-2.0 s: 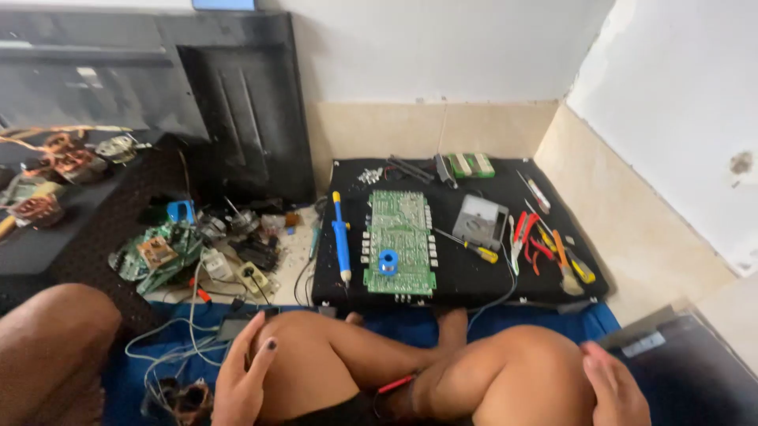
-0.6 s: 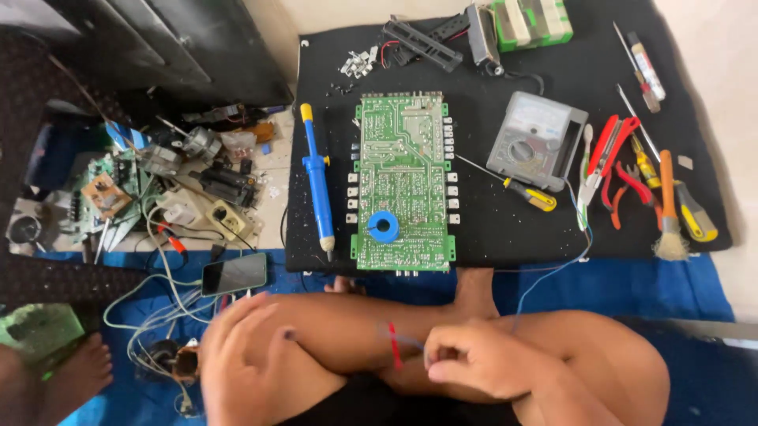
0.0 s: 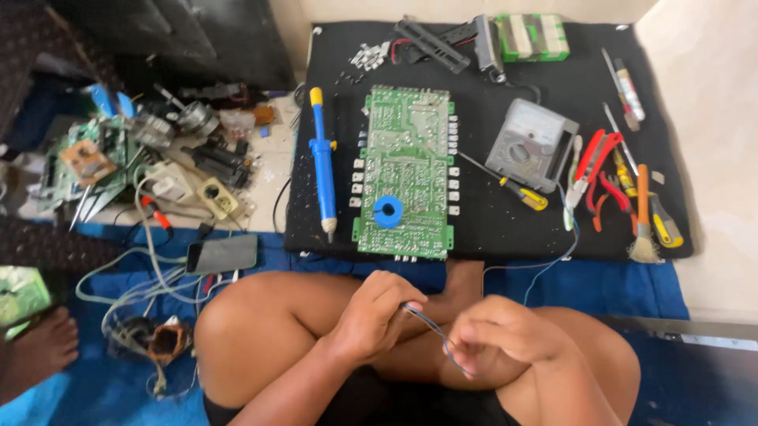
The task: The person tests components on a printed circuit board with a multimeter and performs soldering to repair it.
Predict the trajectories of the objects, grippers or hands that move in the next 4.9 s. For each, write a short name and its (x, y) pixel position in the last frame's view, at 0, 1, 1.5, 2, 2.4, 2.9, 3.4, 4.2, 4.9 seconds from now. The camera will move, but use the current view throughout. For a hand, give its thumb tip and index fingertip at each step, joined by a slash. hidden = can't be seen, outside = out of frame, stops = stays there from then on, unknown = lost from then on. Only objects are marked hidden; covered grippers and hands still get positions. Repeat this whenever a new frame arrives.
blue solder wire spool: (387, 212) (387, 212) (387, 212) (436, 225) (543, 188) (514, 212) (506, 216) stops
red multimeter probe: (459, 360) (544, 268) (496, 212) (475, 238) (567, 206) (539, 217) (489, 238) (493, 220) (450, 244)
black multimeter probe: (424, 319) (390, 267) (362, 180) (373, 203) (383, 224) (352, 189) (365, 193) (366, 208) (370, 219)
left hand: (421, 309)/(425, 302) (417, 267)/(423, 233) (407, 209)/(392, 160) (455, 246)/(444, 198) (399, 209)/(411, 187) (361, 188)/(360, 169) (382, 193)/(383, 181) (381, 214)/(387, 200) (380, 225)/(386, 210)
right hand: (467, 333)/(461, 353) (514, 246)/(495, 246) (459, 206)/(461, 197) (435, 236)/(444, 203) (519, 199)/(540, 186) (511, 223)/(522, 189) (464, 221)/(458, 210) (475, 215)/(473, 197) (441, 250)/(437, 238)

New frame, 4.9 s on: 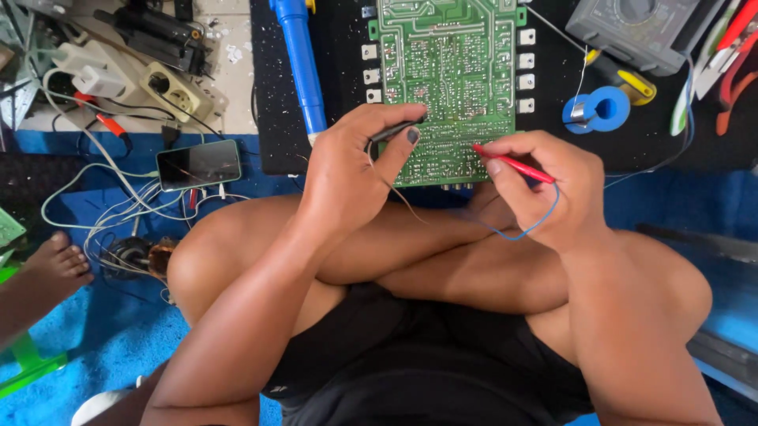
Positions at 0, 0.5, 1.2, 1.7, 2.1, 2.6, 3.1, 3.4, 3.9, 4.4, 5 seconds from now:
red multimeter probe: (514, 163) (513, 162) (499, 154) (497, 155) (503, 148) (540, 135) (551, 138) (542, 137) (498, 159) (472, 153) (469, 151)
black multimeter probe: (394, 129) (384, 120) (393, 125) (386, 122) (384, 116) (380, 114) (377, 116) (369, 113) (361, 110) (363, 100) (365, 102)
left hand: (410, 138)/(419, 113) (397, 127)/(403, 106) (402, 132)/(407, 113) (398, 126)/(400, 106) (399, 121)/(400, 103) (396, 122)/(399, 99) (393, 127)/(399, 107) (383, 128)/(386, 102) (374, 116)/(377, 95) (378, 108)/(379, 86) (381, 105)/(383, 86)
right hand: (496, 169)/(492, 150) (496, 161)/(493, 149) (485, 151)/(477, 137) (486, 152)/(478, 140) (492, 144)/(485, 134) (524, 133)/(522, 122) (537, 143)/(535, 123) (527, 143)/(528, 125) (481, 155)/(478, 147) (463, 153)/(456, 141) (460, 151)/(454, 138)

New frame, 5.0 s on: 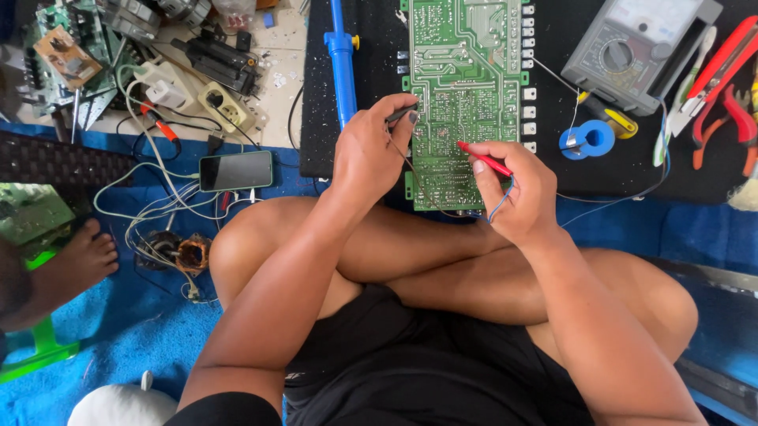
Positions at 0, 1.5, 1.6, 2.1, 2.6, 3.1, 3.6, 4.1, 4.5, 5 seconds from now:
red multimeter probe: (484, 159) (479, 116) (474, 113) (462, 107) (459, 106) (469, 99) (468, 107) stops
black multimeter probe: (399, 115) (404, 105) (405, 107) (405, 104) (404, 103) (406, 103) stops
left hand: (413, 118)/(415, 103) (412, 112)/(417, 91) (413, 108)/(418, 88) (416, 102)/(421, 85) (414, 104)/(419, 87) (415, 109)/(423, 88) stops
right hand: (477, 158)/(472, 148) (470, 117)/(466, 105) (466, 114)/(461, 101) (456, 107)/(449, 94) (454, 107)/(447, 93) (462, 101)/(456, 85) (460, 109)/(454, 92) (460, 110)/(454, 98) (460, 111)/(453, 101) (459, 105)/(452, 91)

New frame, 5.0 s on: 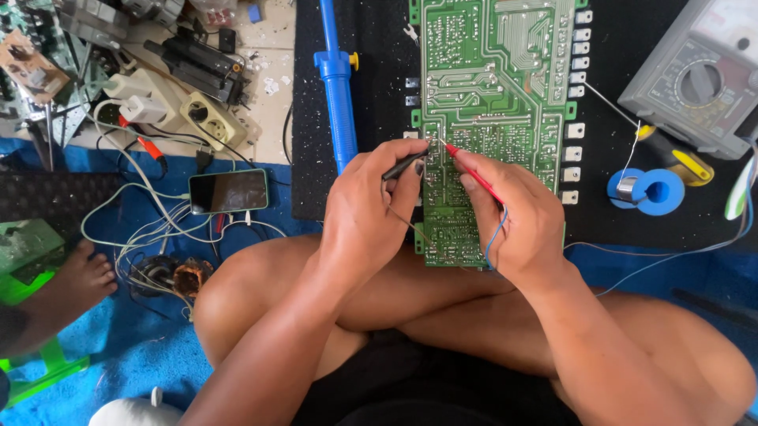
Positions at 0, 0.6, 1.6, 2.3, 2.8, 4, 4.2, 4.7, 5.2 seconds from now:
red multimeter probe: (474, 175) (478, 177) (479, 181) (481, 190) hidden hidden hidden hidden hidden
black multimeter probe: (404, 164) (401, 166) (400, 163) (401, 163) (403, 160) (430, 128) (431, 139) (434, 131) (445, 140)
left hand: (415, 170)/(421, 143) (414, 170)/(420, 143) (412, 166)/(419, 141) (410, 167)/(418, 139) (411, 172)/(420, 148) (450, 141)/(450, 114) (447, 145)/(448, 123) (450, 130)/(452, 110) (459, 138)/(463, 117)
right hand: (468, 174)/(458, 154) (464, 175)/(456, 157) (464, 175)/(457, 159) (466, 173)/(458, 158) (463, 178)/(459, 160) (539, 181)/(549, 180) (524, 166)/(528, 159) (514, 140)/(509, 127) (519, 138)/(509, 121)

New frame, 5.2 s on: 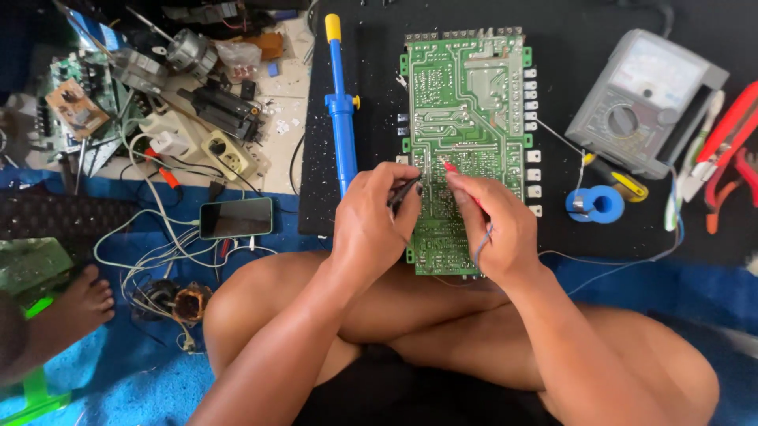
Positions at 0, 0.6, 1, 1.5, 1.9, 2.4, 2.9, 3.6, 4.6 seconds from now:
large green circuit board: (465, 150) (465, 150) (465, 150) (465, 150) (464, 159) (463, 169) (470, 168) (452, 169) (539, 264)
red multimeter probe: (465, 189) (539, 263) (668, 302) (618, 317) (625, 333) stops
black multimeter probe: (403, 192) (520, 249) (640, 287) hidden hidden hidden hidden hidden hidden
left hand: (414, 190)/(416, 174) (440, 237)/(456, 217) (376, 186)/(376, 175) (389, 190)/(382, 169) (407, 199)/(374, 153) (401, 212)/(393, 203) (466, 352)/(456, 287) (429, 244)/(422, 204) (391, 270)/(409, 237)
right hand: (458, 190)/(448, 178) (508, 251)/(508, 237) (640, 307)/(635, 289) (613, 305)/(603, 280) (544, 275)/(539, 264) (509, 298)/(506, 286) (519, 253)/(520, 272) (516, 260)/(495, 276) outside/(723, 185)

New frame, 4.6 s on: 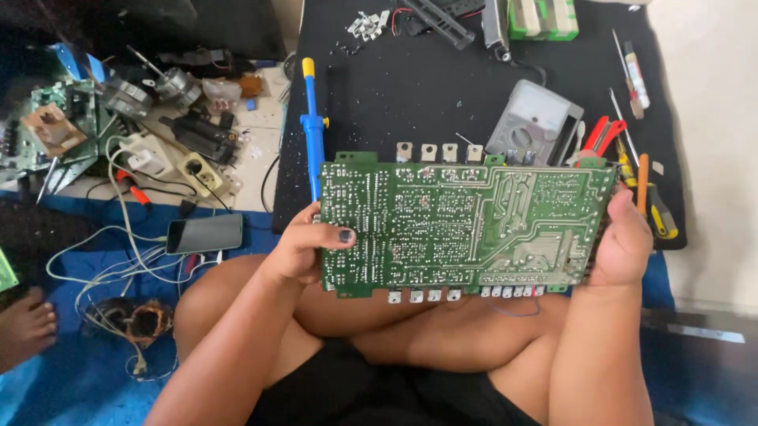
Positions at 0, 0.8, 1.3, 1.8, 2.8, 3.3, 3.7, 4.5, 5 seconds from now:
large green circuit board: (464, 230) (460, 218) (454, 212) (453, 204) (464, 208) (464, 205) (462, 203) (452, 195) (454, 197)
left hand: (342, 239)/(357, 212) (310, 187)/(357, 181) (308, 170)/(351, 173) (305, 167)/(349, 168) (309, 178)/(340, 180) (308, 173)/(337, 179) (308, 174)/(340, 177) (300, 158)/(345, 160) (294, 162)/(331, 158)
right hand: (623, 197)/(587, 161) (624, 190)/(592, 148) (600, 181)/(585, 148) (602, 193)/(600, 150) (612, 193)/(617, 154) (610, 190)/(614, 151) (607, 188)/(611, 151) (601, 189)/(600, 145) (607, 194)/(618, 153)

